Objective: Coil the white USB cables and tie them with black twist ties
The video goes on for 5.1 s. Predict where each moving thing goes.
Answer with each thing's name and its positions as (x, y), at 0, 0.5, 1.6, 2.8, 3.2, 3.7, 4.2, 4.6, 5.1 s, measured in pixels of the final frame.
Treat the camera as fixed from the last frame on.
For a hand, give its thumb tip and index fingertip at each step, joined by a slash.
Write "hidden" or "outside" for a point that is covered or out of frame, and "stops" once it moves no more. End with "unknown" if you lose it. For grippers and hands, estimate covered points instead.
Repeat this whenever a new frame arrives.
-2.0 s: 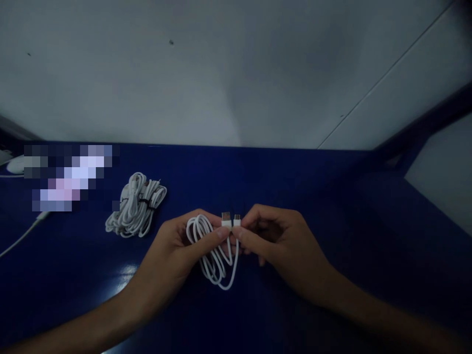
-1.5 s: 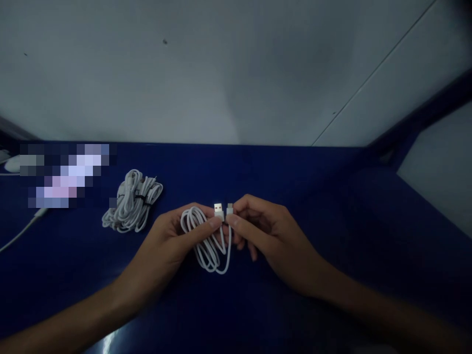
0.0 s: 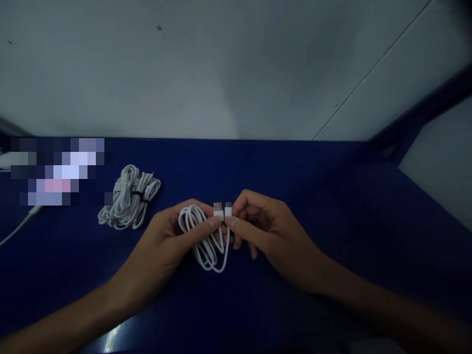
left hand: (217, 224)/(223, 218) (220, 223)/(220, 225) (219, 223)/(218, 227) (222, 227)/(221, 228) (223, 227)/(218, 228) (223, 227)/(218, 229) (224, 226)/(218, 228) (224, 226)/(223, 227) (225, 226)/(222, 230)
right hand: (225, 220)/(232, 229) (221, 221)/(229, 230) (217, 229)/(224, 237) (222, 223)/(232, 232) (222, 224)/(232, 234) (222, 226)/(231, 236) (221, 224)/(230, 236) (226, 218)/(234, 238) (224, 227)/(235, 246)

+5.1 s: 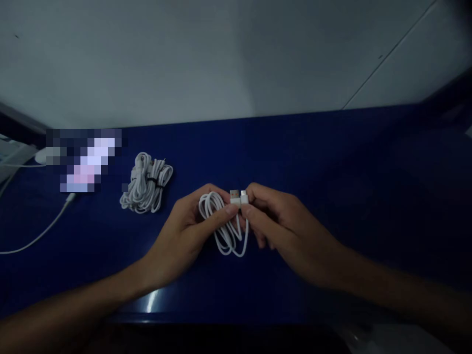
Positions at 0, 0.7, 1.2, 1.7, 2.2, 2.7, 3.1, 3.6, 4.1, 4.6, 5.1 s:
right hand: (238, 209)/(251, 228) (235, 207)/(254, 230) (238, 203)/(255, 226) (238, 205)/(257, 228) (243, 208)/(260, 232) (241, 208)/(254, 229) stops

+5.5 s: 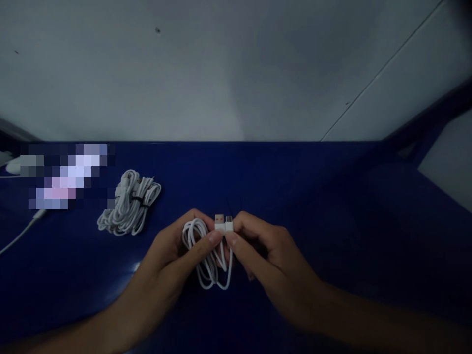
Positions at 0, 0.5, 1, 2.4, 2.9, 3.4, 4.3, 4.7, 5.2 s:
left hand: (220, 240)/(219, 244) (220, 240)/(219, 244) (220, 238)/(218, 244) (220, 240)/(218, 244) (220, 238)/(219, 246) (220, 238)/(218, 245) (218, 236)/(220, 246) (214, 227)/(217, 235) (219, 233)/(210, 240)
right hand: (226, 236)/(241, 261) (226, 237)/(241, 262) (225, 237)/(239, 260) (225, 236)/(238, 261) (224, 235)/(238, 261) (224, 235)/(236, 263) (224, 236)/(235, 262) (216, 243)/(225, 256) (223, 232)/(230, 253)

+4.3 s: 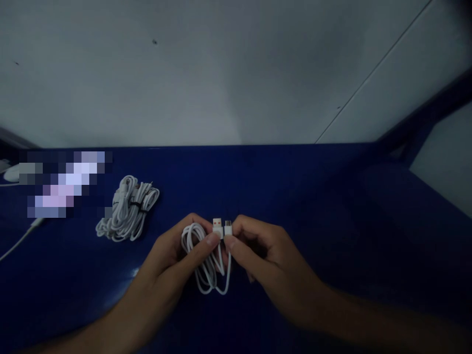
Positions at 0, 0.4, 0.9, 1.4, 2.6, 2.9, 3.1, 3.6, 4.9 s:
left hand: (216, 240)/(219, 249) (213, 231)/(216, 238) (218, 237)/(209, 244) (210, 227)/(219, 225) (210, 233)/(219, 225) (212, 233)/(221, 227) stops
right hand: (222, 239)/(234, 265) (215, 246)/(224, 259) (222, 235)/(229, 256) (230, 227)/(226, 246) (223, 231)/(223, 240) (223, 230)/(224, 239) (222, 232)/(225, 240) (222, 233)/(226, 240) (225, 236)/(231, 244)

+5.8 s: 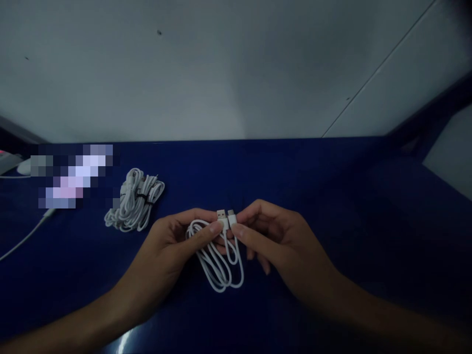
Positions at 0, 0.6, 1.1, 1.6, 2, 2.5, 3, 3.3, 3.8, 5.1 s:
left hand: (219, 228)/(229, 217) (220, 227)/(228, 217) (216, 227)/(226, 217) (218, 228)/(227, 217) (218, 227)/(227, 217) (218, 221)/(228, 215) (220, 220)/(229, 212) (221, 221)/(230, 212) (221, 225)/(223, 200) (223, 228)/(237, 201)
right hand: (228, 226)/(233, 234) (226, 225)/(231, 234) (227, 224)/(230, 235) (226, 227)/(229, 235) (226, 225)/(229, 235) (230, 223)/(231, 229) (223, 230)/(226, 227) (219, 230)/(219, 229) (226, 229)/(228, 227) (218, 239)/(233, 249)

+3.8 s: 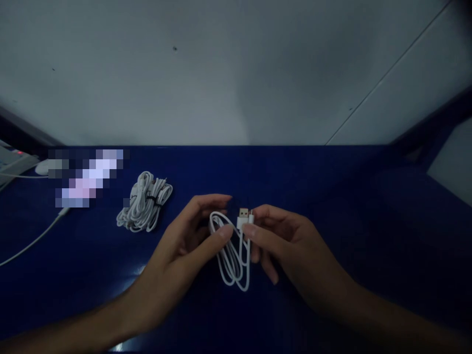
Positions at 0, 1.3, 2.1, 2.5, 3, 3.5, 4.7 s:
white USB cable: (232, 251) (226, 254) (228, 235) (222, 217) (227, 219) (235, 225) (228, 221)
left hand: (233, 227)/(233, 203) (234, 230)/(246, 205) (213, 198)/(236, 196) (202, 196)/(221, 190) (202, 197)/(223, 191) (206, 201)/(229, 194) (214, 200)/(229, 203)
right hand: (236, 231)/(238, 230) (230, 240)/(242, 250) (251, 224)/(251, 232) (249, 214)/(251, 224) (266, 197)/(252, 220) (260, 201)/(249, 221) (267, 194)/(256, 210)

